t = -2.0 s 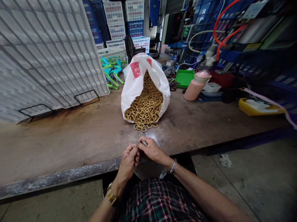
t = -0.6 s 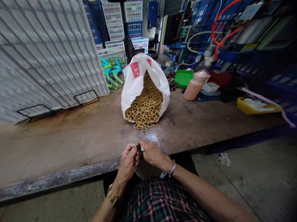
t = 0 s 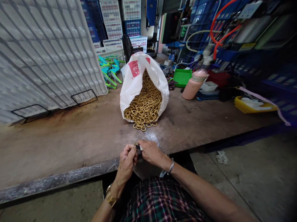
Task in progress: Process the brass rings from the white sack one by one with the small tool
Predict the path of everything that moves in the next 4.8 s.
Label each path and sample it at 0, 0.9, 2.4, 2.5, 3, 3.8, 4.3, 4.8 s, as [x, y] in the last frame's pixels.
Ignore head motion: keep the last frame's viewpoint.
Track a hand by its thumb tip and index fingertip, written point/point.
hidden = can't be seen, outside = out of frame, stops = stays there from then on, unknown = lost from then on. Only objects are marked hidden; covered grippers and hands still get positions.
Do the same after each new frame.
small cutting tool with white handle: [140, 148] [156, 127] [141, 142] [141, 142] [142, 142] [137, 148] [143, 138] [142, 142]
brass ring: [154, 123] [154, 123] [134, 147] stops
right hand: [143, 149]/[139, 147] [156, 128]/[156, 124] [136, 143]/[138, 147] [135, 143]/[137, 147] [138, 142]/[136, 146] [140, 150]/[137, 148] [142, 139]/[140, 140] [134, 143]/[139, 149]

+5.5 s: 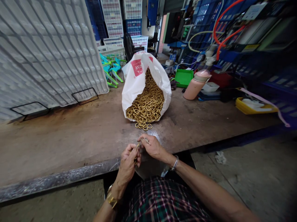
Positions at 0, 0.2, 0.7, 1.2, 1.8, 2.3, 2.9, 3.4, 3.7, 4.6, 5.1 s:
small cutting tool with white handle: [147, 141] [141, 148] [155, 127] [152, 126] [147, 135] [143, 140] [144, 138] [140, 146] [140, 147] [145, 127] [149, 131]
bunch of brass rings: [135, 159] [135, 159] [134, 159] [133, 158] [130, 151] [129, 151] [133, 157] [133, 157] [134, 156] [129, 159] [125, 148]
brass ring: [149, 126] [149, 126] [149, 126] [149, 126] [138, 143] [136, 144] [136, 144] [136, 144] [135, 144] hidden hidden
left hand: [137, 147]/[137, 151] [137, 146]/[137, 151] [135, 146]/[136, 151] [136, 147]/[135, 150] [138, 146]/[138, 140] [137, 146]/[139, 147] [136, 145]/[138, 149] [136, 144]/[136, 149] [136, 144]/[136, 150] [133, 147]/[133, 147] [133, 141]/[133, 141]
right hand: [141, 140]/[138, 144] [143, 148]/[139, 148] [153, 128]/[153, 127] [151, 127]/[152, 125] [142, 141]/[142, 139] [137, 141]/[138, 146] [138, 138]/[139, 146] [143, 148]/[138, 146] [142, 148]/[139, 146] [146, 128]/[145, 127] [144, 130]/[143, 134]

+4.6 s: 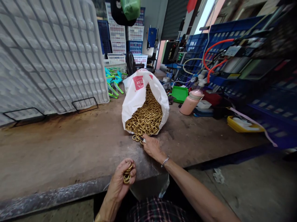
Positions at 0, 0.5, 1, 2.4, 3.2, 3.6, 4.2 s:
small cutting tool with white handle: [143, 140] [148, 144] [144, 149] [142, 151] [138, 160] [143, 149] [137, 161]
bunch of brass rings: [127, 175] [123, 162] [127, 163] [131, 172] [128, 167] [129, 169] [128, 170]
left hand: [132, 162]/[131, 162] [132, 155]/[131, 155] [136, 158]/[137, 156] [135, 159]/[136, 163] [134, 159]/[134, 165] [134, 160]/[135, 164] [132, 160]/[133, 164]
right hand: [144, 141]/[143, 140] [143, 144]/[142, 147] [138, 156]/[137, 154] [137, 153]/[136, 158] [141, 161]/[136, 160] [142, 151]/[138, 150] [139, 162]/[135, 161]

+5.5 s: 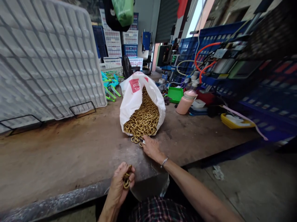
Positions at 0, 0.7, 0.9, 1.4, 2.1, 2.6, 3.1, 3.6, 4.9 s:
small cutting tool with white handle: [143, 141] [143, 140] [146, 140] [145, 151] [142, 155] [141, 159] [139, 162] [142, 152] hidden
bunch of brass rings: [127, 179] [128, 176] [129, 177] [132, 169] [134, 174] [133, 174] [135, 175] [137, 180] hidden
left hand: [129, 164]/[129, 168] [130, 165]/[131, 165] [131, 159]/[131, 165] [136, 158]/[136, 159] [136, 160]/[137, 163] [134, 159]/[136, 165] [136, 160]/[137, 166] [140, 165]/[140, 172] unknown
right hand: [143, 143]/[143, 139] [145, 141]/[143, 139] [144, 140]/[142, 141] [138, 154]/[137, 157] [136, 154]/[137, 160] [140, 159]/[137, 160] [142, 163]/[137, 162] [146, 154]/[142, 151] unknown

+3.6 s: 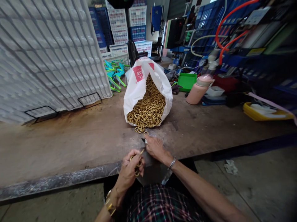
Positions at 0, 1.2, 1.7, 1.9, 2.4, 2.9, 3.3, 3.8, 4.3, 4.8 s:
small cutting tool with white handle: [145, 141] hidden hidden hidden [140, 137] [141, 140] [141, 140] [141, 145] [139, 147] [139, 147]
bunch of brass rings: [137, 166] hidden hidden hidden [129, 149] [132, 159] [131, 159] stops
brass ring: [146, 134] hidden hidden hidden hidden [134, 145] [133, 145] stops

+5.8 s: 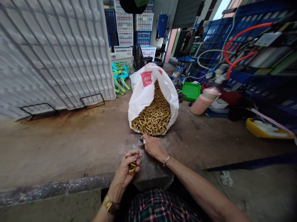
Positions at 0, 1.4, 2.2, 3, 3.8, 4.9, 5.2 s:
small cutting tool with white handle: [143, 141] [147, 146] [144, 150] [140, 153] [138, 153] [143, 148] [144, 145]
left hand: [137, 157]/[137, 153] [137, 151]/[136, 151] [138, 151]/[138, 152] [138, 151]/[138, 152] [136, 153]/[135, 154] stops
right hand: [147, 142]/[143, 139] [140, 148]/[140, 149] [143, 151]/[141, 151] [144, 155]/[142, 151] [143, 152]/[141, 148] [137, 149]/[138, 154] [137, 147]/[141, 153]

